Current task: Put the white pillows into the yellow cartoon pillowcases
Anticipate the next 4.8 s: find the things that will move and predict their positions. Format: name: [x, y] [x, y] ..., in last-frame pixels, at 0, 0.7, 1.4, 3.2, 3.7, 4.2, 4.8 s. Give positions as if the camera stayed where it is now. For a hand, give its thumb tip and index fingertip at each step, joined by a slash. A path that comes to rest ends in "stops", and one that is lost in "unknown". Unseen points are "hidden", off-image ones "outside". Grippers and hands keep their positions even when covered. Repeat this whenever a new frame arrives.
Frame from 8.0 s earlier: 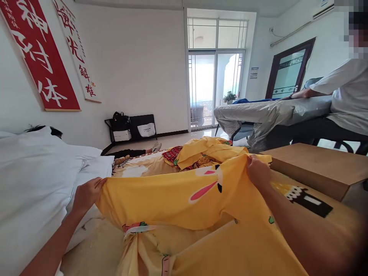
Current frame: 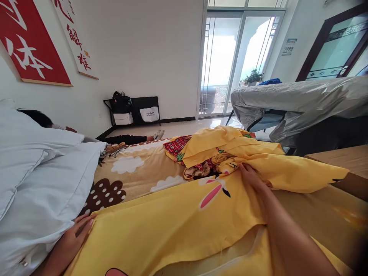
yellow cartoon pillowcase: [190, 249] [189, 255] [189, 241] hidden hidden [188, 272] [188, 272]
left hand: [93, 221]/[94, 216] [85, 199]/[78, 206] [97, 200]/[100, 197] unknown
right hand: [238, 163]/[237, 164] [275, 188]/[272, 190] [244, 183]/[248, 177] unknown

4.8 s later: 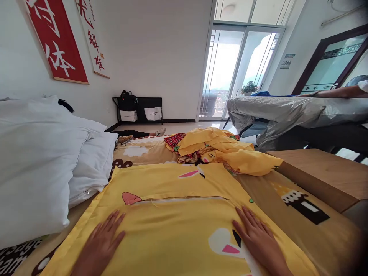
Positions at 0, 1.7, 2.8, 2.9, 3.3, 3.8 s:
right hand: [233, 222]/[234, 206] [196, 261]/[193, 235] [158, 175]/[159, 168] [167, 174]/[166, 167] [202, 168]/[203, 163] [170, 181]/[169, 173]

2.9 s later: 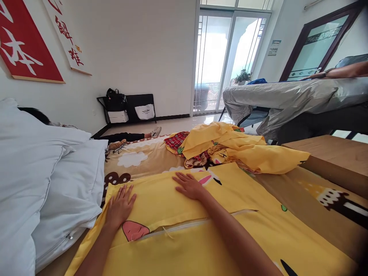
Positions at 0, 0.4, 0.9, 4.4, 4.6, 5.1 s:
white pillow: [26, 184] [26, 184] [26, 184] hidden hidden [212, 212]
left hand: [134, 197]/[131, 186] [133, 197]/[131, 187] [157, 204]/[159, 191] unknown
right hand: [176, 188]/[173, 178] [216, 173]/[215, 166] [182, 198]/[178, 186] unknown

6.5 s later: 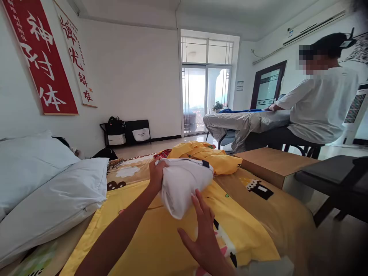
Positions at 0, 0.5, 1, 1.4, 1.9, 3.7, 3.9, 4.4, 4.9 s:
yellow cartoon pillowcase: [167, 238] [167, 238] [167, 238] [167, 238] [167, 238] [167, 238] [126, 211] [120, 213] [121, 207]
white pillow: [185, 182] [188, 121] [197, 203] [194, 202] [194, 203] hidden [188, 177] [193, 191] [202, 202]
right hand: [183, 221]/[191, 195] [170, 145]/[202, 101] [145, 204]/[140, 165] [152, 207]/[146, 172] [150, 199]/[153, 192] unknown

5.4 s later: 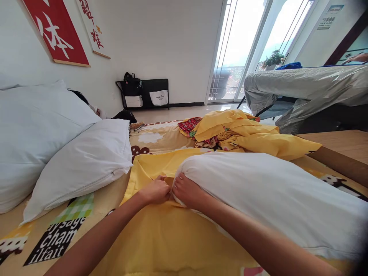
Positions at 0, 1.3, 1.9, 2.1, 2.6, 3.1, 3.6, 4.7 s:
yellow cartoon pillowcase: [184, 230] [176, 239] [182, 257] [188, 259] [188, 254] [208, 272] [200, 268] [218, 258]
white pillow: [270, 198] [273, 205] [280, 210] [282, 210] [289, 216] [290, 213] [297, 218] [289, 201]
left hand: [168, 194]/[164, 200] [168, 180]/[170, 179] [177, 168]/[174, 171] [180, 173]/[176, 179] [184, 168]/[183, 169] [186, 169]/[186, 170] [183, 180]/[184, 179] [182, 207]/[182, 210]
right hand: [179, 195]/[177, 190] [183, 189]/[178, 175] [184, 193]/[178, 178] [193, 192]/[180, 160] [192, 197]/[191, 183] [189, 187]/[188, 173] [204, 220]/[198, 184] [197, 182]/[183, 172]

